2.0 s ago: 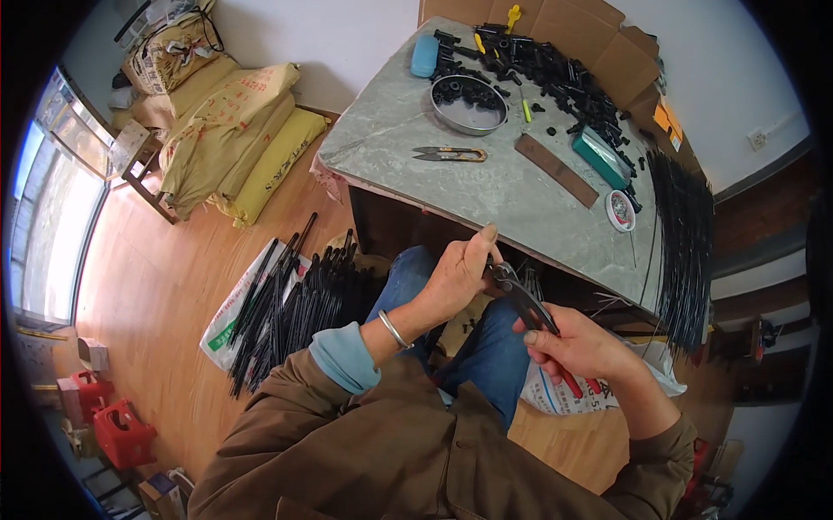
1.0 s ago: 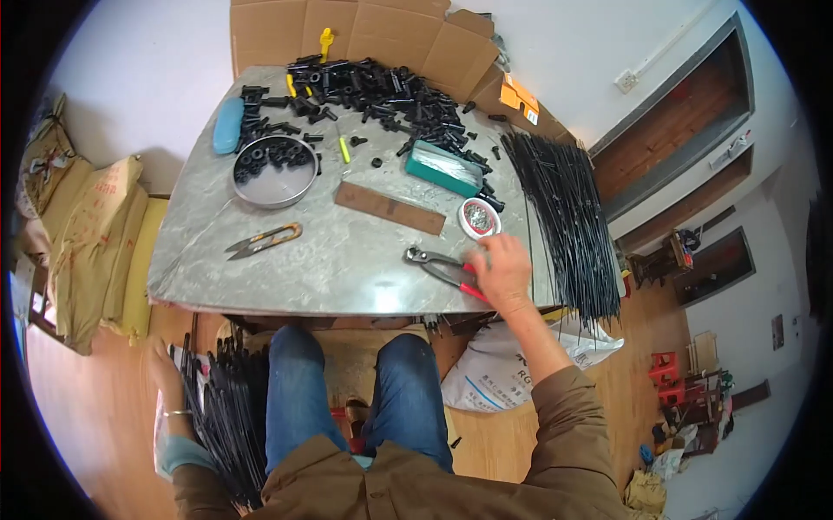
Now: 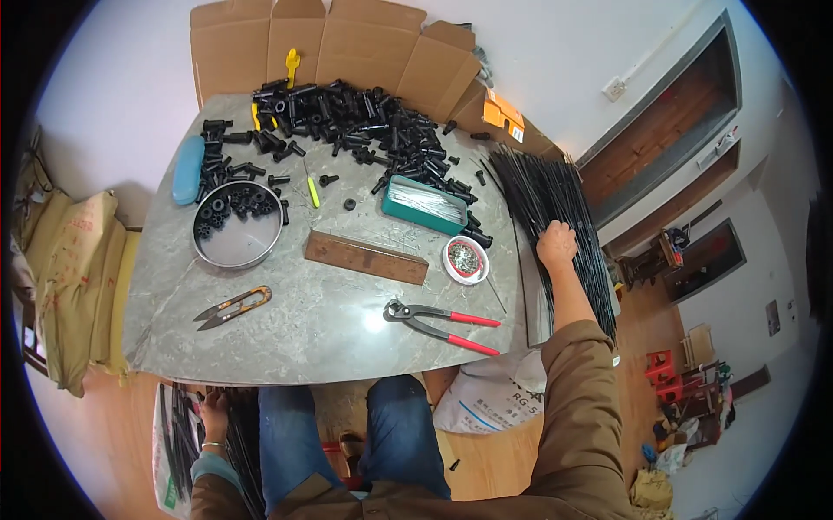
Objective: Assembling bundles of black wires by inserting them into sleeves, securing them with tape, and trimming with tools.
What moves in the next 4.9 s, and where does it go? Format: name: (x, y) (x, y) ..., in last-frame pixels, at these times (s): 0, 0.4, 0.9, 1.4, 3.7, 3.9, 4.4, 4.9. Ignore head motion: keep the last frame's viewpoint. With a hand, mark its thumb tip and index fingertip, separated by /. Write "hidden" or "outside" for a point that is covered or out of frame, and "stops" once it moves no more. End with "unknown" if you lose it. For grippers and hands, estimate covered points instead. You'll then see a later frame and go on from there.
bundle of thin black ribs: hidden (548, 230) (572, 186) (429, 236) (431, 265) (445, 273) (439, 243) (407, 230)
left hand: (222, 397)/(217, 393) (216, 410)/(212, 407) (259, 414)/(252, 402) (525, 268)/(525, 264) (345, 101)/(372, 150) (372, 110)/(396, 173) (468, 181)/(471, 196) (407, 166)/(425, 174)
right hand: (546, 232)/(553, 230) (546, 233)/(548, 232) (565, 188)/(567, 196) (486, 307)/(493, 269) (494, 227)/(488, 248) (498, 248)/(502, 276) (467, 313)/(458, 305) (458, 293)/(446, 302)

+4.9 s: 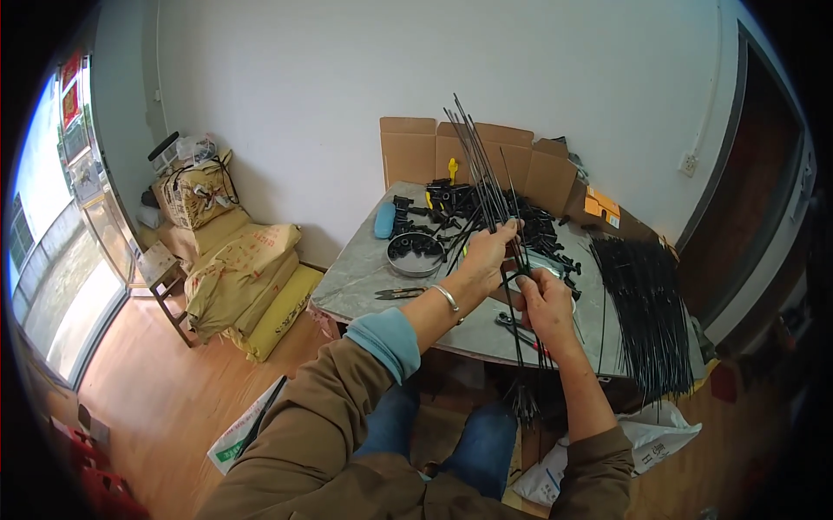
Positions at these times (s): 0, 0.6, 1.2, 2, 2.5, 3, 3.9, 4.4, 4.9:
bundle of thin black ribs: (508, 247) (516, 257) (508, 254) (497, 250) (541, 222) (511, 233) (458, 244) (492, 243) (480, 318)
left hand: (510, 219)/(520, 225) (522, 239)/(529, 244) (511, 231)/(512, 237) (516, 233)/(521, 230) (531, 222)/(543, 234) (509, 218)/(516, 234) (473, 249)/(486, 253) (505, 251)/(517, 258) (483, 343)/(494, 347)
right hand: (528, 276)/(524, 287) (539, 222)/(538, 233) (520, 258)/(522, 265) (595, 211)/(594, 221) (541, 227)/(537, 228) (509, 297)/(500, 298) (516, 302)/(518, 288) (515, 279)/(528, 252) (514, 260)/(507, 237)

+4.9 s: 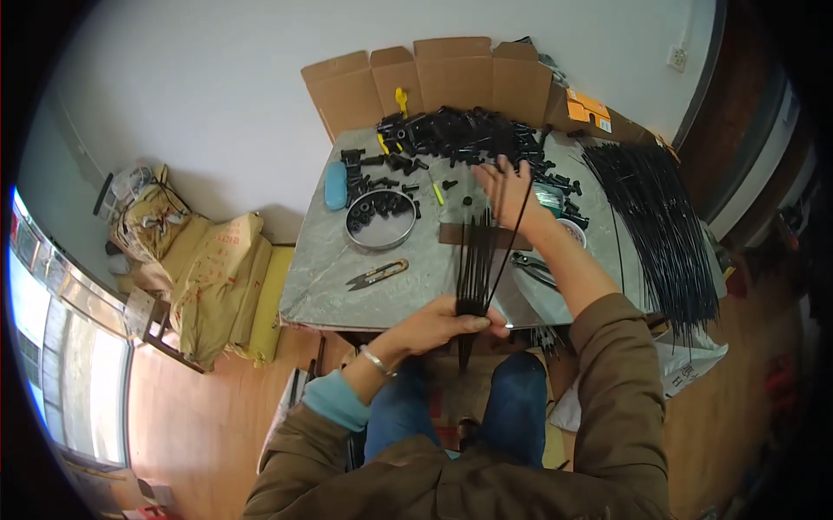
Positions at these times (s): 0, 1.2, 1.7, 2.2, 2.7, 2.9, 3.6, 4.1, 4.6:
bundle of thin black ribs: (474, 296) (470, 300) (471, 284) (471, 279) (474, 285) (475, 291) stops
thin silver wire: hidden hidden hidden (528, 182) (549, 240) (529, 254) (521, 247) stops
left hand: (485, 330)/(499, 329) (467, 318)/(469, 239) (502, 272)/(506, 253) (498, 268)/(504, 250) (498, 260)/(504, 250) (499, 259)/(506, 250) (502, 262)/(508, 249) (501, 263)/(510, 251) (508, 271)/(521, 254)
right hand: (498, 196)/(483, 170) (474, 287)/(462, 290) (520, 199)/(518, 192) (534, 184)/(536, 181) (545, 233)/(546, 228) (541, 254)/(539, 247) (549, 248)/(542, 242) (539, 250)/(534, 245) (545, 247)/(539, 239)

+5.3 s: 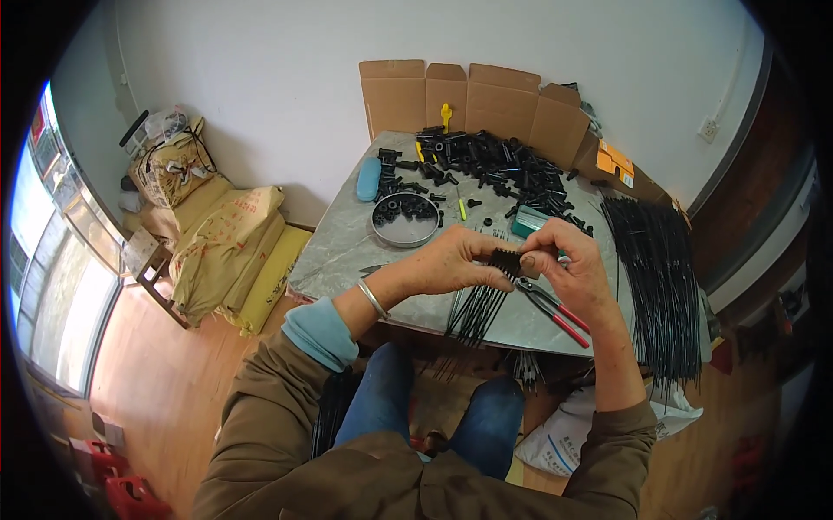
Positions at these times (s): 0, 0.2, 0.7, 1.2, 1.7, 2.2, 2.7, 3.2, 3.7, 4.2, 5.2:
bundle of thin black ribs: (484, 299) (481, 299) (488, 301) (499, 308) (493, 322) (492, 325) (495, 325) (492, 326) hidden hidden (489, 325)
thin silver wire: (521, 255) (514, 253) (509, 262) (565, 249) (564, 267) (544, 262) (543, 260) (541, 257) hidden hidden (536, 247)
thin silver wire: hidden hidden hidden hidden (551, 214) (508, 248) (510, 249) (506, 243) (509, 245) stops
left hand: (506, 286)/(524, 257) (510, 284)/(522, 262) (485, 343)/(498, 300) (486, 348)/(493, 286) (482, 360)/(491, 299) stops
right hand: (527, 260)/(532, 252) (514, 258)/(520, 247) (502, 241)/(508, 239) (548, 225)/(551, 224) (551, 212)/(554, 210) (513, 250)/(513, 249) (517, 252)/(518, 251) (511, 243)/(509, 241) (516, 248)/(512, 241) (514, 247)/(514, 243) (525, 246)/(523, 242)

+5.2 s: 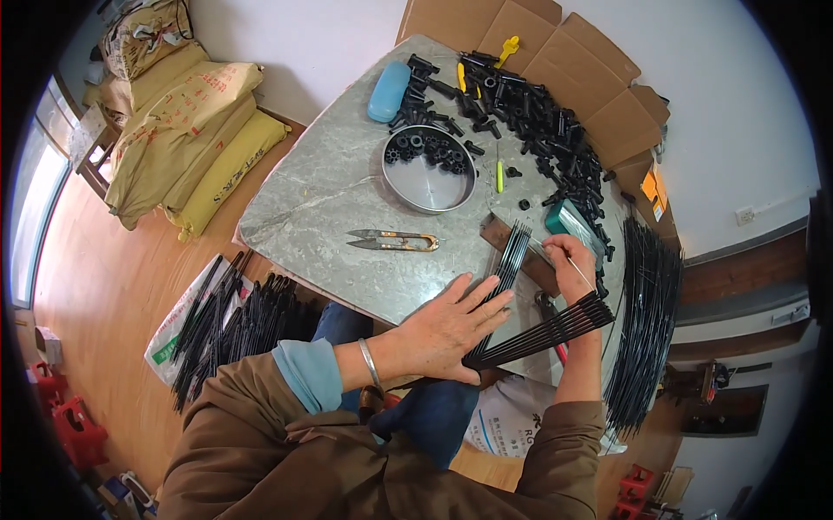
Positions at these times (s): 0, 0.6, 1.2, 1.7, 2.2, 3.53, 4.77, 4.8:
bundle of thin black ribs: (497, 344) (497, 345) (492, 365) stops
thin silver wire: (584, 278) (578, 288) (573, 329) stops
thin silver wire: (536, 243) (526, 226) hidden hidden (535, 242) (527, 240) stops
left hand: (478, 377)/(505, 312) (477, 376)/(503, 311) (465, 393)/(501, 329) unknown
right hand: (553, 248)/(551, 241) (544, 227)/(542, 221) (589, 228)/(591, 227) (593, 227)/(595, 227) (545, 243)/(544, 242) (537, 245)/(535, 245) (542, 253)/(537, 248) (542, 252)/(537, 248)

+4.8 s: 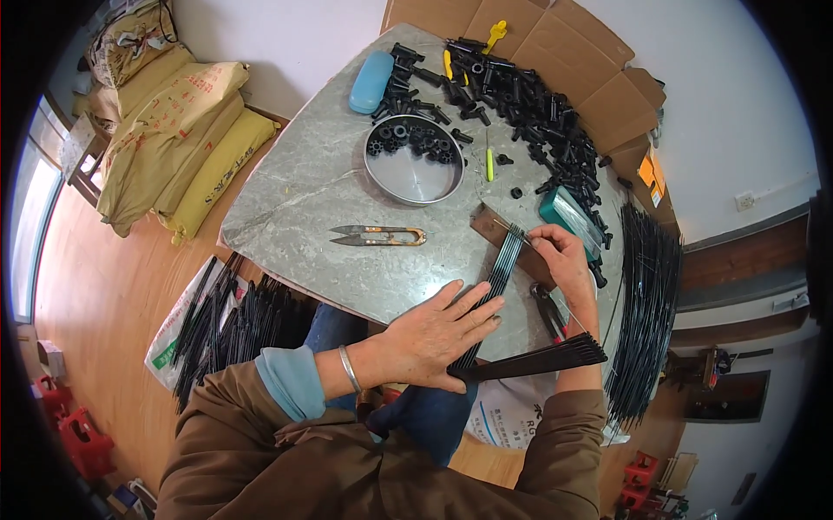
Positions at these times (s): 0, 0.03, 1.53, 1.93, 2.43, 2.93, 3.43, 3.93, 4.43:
bundle of thin black ribs: (487, 360) (487, 360) (487, 360) (486, 359) (486, 360) (485, 361) (486, 350) (487, 339) (399, 331)
right hand: (537, 242)/(531, 237) (537, 242)/(531, 237) (533, 240)/(530, 234) (534, 237)/(529, 233) (534, 238)/(528, 233) (533, 234)/(528, 231) (526, 218)/(520, 215) (497, 284)/(489, 260) (436, 407)/(425, 403)

